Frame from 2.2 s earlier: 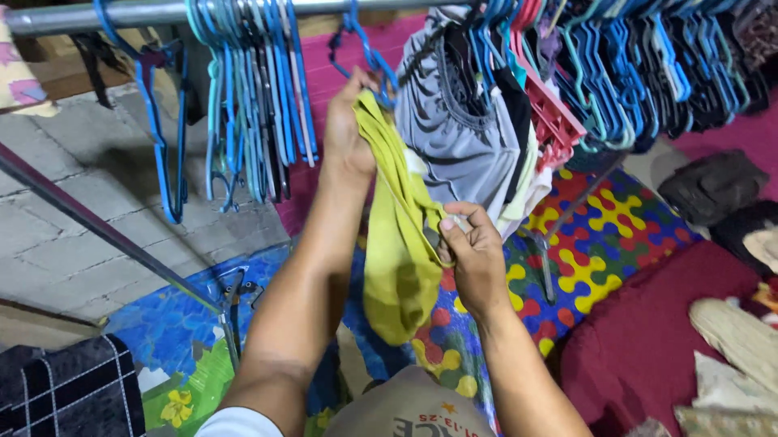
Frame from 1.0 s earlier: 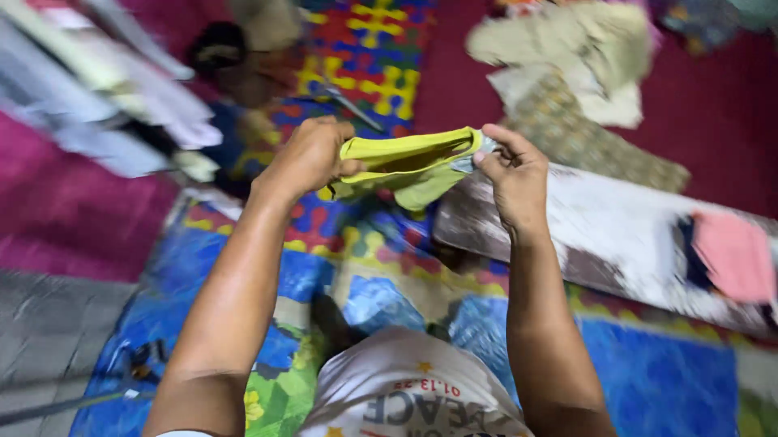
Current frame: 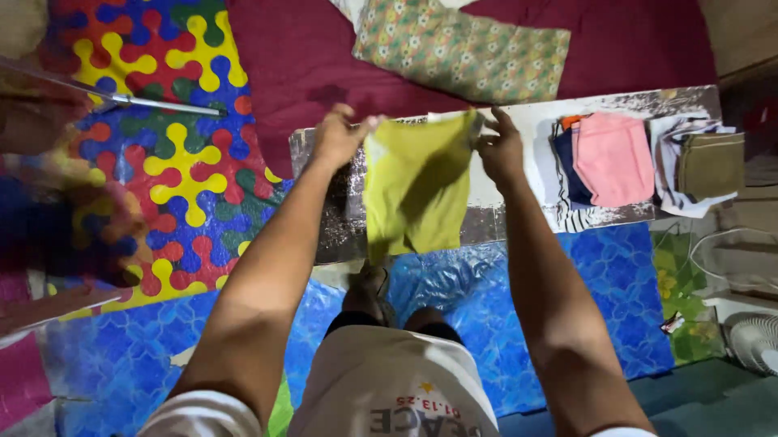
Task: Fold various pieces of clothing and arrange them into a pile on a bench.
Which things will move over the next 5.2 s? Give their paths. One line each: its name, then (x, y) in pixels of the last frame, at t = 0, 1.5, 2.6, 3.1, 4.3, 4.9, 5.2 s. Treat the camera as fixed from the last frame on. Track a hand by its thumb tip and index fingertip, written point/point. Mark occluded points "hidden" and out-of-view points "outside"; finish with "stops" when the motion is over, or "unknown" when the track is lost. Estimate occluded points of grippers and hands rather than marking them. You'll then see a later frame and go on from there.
yellow tank top: (417, 182) (408, 110) (405, 81) (434, 78) (757, 128) outside outside
left hand: (374, 126)/(350, 125) (362, 151)/(356, 156) (364, 120)/(367, 114) (389, 99)/(385, 98) (692, 131)/(690, 121) (714, 143)/(749, 117) (703, 153)/(743, 121)
right hand: (473, 140)/(482, 117) (446, 153)/(456, 136) (441, 117)/(431, 106) (457, 78)/(450, 79) (717, 154)/(715, 149) (716, 143)/(766, 133) (706, 154)/(739, 142)

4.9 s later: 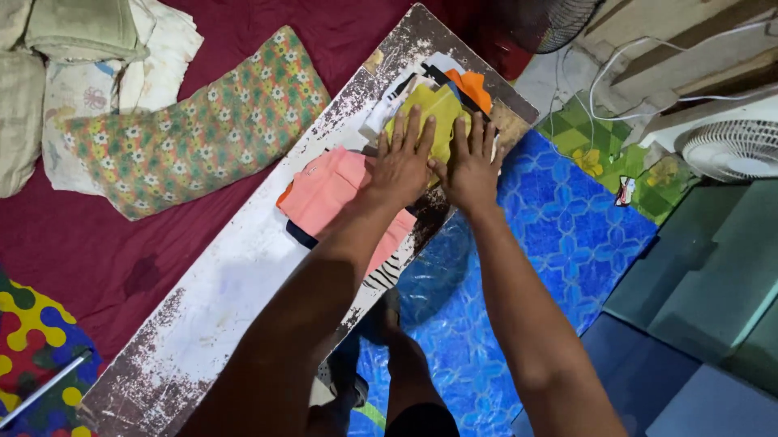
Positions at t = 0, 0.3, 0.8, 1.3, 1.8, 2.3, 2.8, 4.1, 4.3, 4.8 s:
yellow tank top: (432, 119) (437, 136) (416, 221) stops
left hand: (431, 158)/(431, 116) (428, 180)/(429, 126) outside/(228, 422) outside outside outside outside outside outside outside
right hand: (431, 160)/(463, 115) (435, 173)/(458, 130) outside/(251, 432) outside outside outside unknown

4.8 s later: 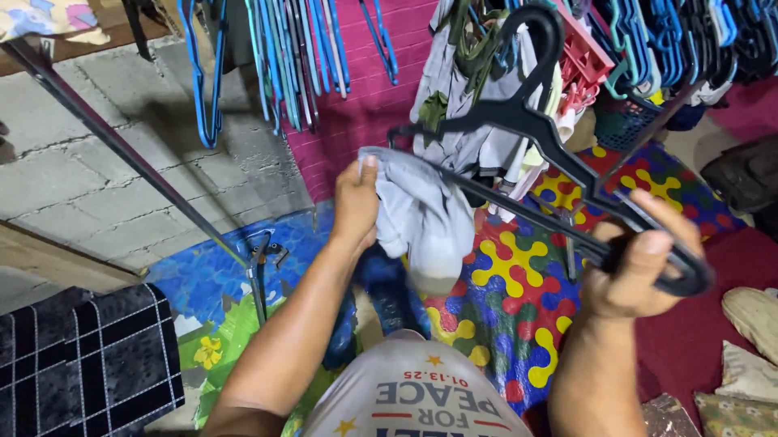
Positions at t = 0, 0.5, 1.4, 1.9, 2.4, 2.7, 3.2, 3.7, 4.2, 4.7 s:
light gray shorts: (423, 218) (396, 265) (412, 265) (481, 284) (596, 359) (640, 404) outside (583, 391) (570, 386) (584, 365)
black plastic hanger: (541, 170) (563, 112) (417, 54) (417, 54) hidden hidden hidden hidden hidden hidden
left hand: (374, 157)/(388, 163) (430, 202)/(419, 215) (446, 212)/(434, 214) (525, 264)/(516, 259) (592, 310)/(582, 290) (663, 346)/(642, 330) (607, 436)/(610, 433) (540, 373)/(534, 366) (532, 376)/(539, 371) (557, 333)/(555, 327)
right hand: (651, 237)/(639, 200) (614, 144)/(608, 127) (432, 116)/(462, 62) (509, 317)/(524, 284) (677, 391)/(680, 391) (723, 407)/(723, 407) outside (590, 430)/(613, 412) outside (644, 398)/(649, 393)

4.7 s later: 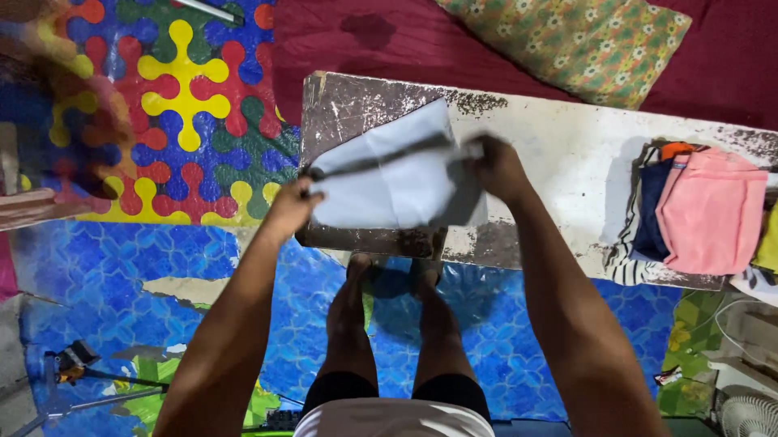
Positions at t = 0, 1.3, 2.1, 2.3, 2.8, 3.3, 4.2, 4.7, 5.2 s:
light gray shorts: (391, 172) (406, 149) (514, 185) (558, 224) outside outside outside hidden hidden
left hand: (325, 196)/(321, 181) (435, 181)/(408, 148) (438, 182)/(458, 186) (485, 197)/(500, 200) (666, 252)/(663, 239) (668, 261)/(662, 227) outside/(309, 419) outside unknown
right hand: (462, 163)/(464, 145) (437, 177)/(451, 171) (472, 235)/(468, 212) (535, 252)/(531, 254) (742, 299)/(755, 281) (710, 273)/(730, 277) outside outside outside

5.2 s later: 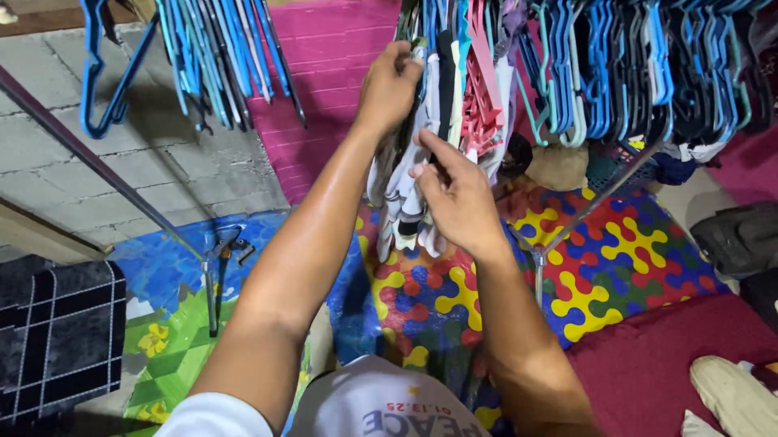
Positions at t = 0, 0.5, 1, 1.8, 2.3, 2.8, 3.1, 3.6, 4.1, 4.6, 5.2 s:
green and white tank top: (395, 134) (386, 129) (387, 145) (429, 145) (433, 156) (444, 172) (460, 204) (436, 177) (409, 172) (430, 168) (490, 229)
blue plastic hanger: hidden (430, 41) (427, 39) (506, 77) (508, 95) (520, 118) (461, 102) (409, 118) (367, 29) (361, 39) hidden
left hand: (417, 59)/(407, 44) (432, 54)/(426, 61) (423, 44)/(421, 43) (410, 75)/(400, 33) (395, 38)/(391, 35) (371, 68)/(382, 44) (413, 126)/(430, 105) (373, 82)/(387, 102) (359, 41)/(372, 47) (363, 55)/(371, 54) (455, 172)/(468, 154)
right hand: (418, 171)/(423, 138) (438, 150)/(457, 114) (431, 70)/(457, 46) (558, 120)/(537, 132) (563, 148)/(546, 165) (607, 186)/(585, 200) (541, 170)/(539, 151) (479, 180)/(489, 137) (421, 188)/(435, 153) (462, 168)/(485, 133) (583, 246)/(580, 243)

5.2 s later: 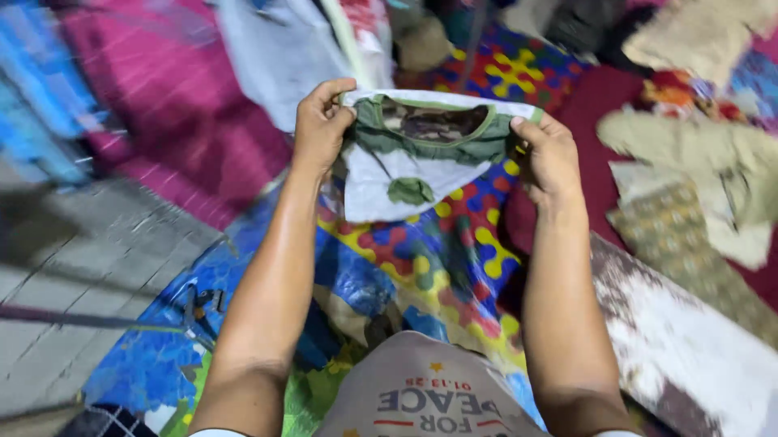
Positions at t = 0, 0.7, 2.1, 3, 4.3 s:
green and white tank top: (419, 152) (576, 200) (529, 226) (553, 198) (696, 191)
left hand: (352, 112)/(354, 85) (524, 134)/(530, 127) (487, 230)/(480, 220) (525, 166)/(511, 167) (706, 178)/(712, 185)
right hand: (514, 120)/(510, 118) (669, 213)/(672, 220) (547, 267)/(563, 272) (587, 213)/(590, 210) (695, 187)/(698, 175)

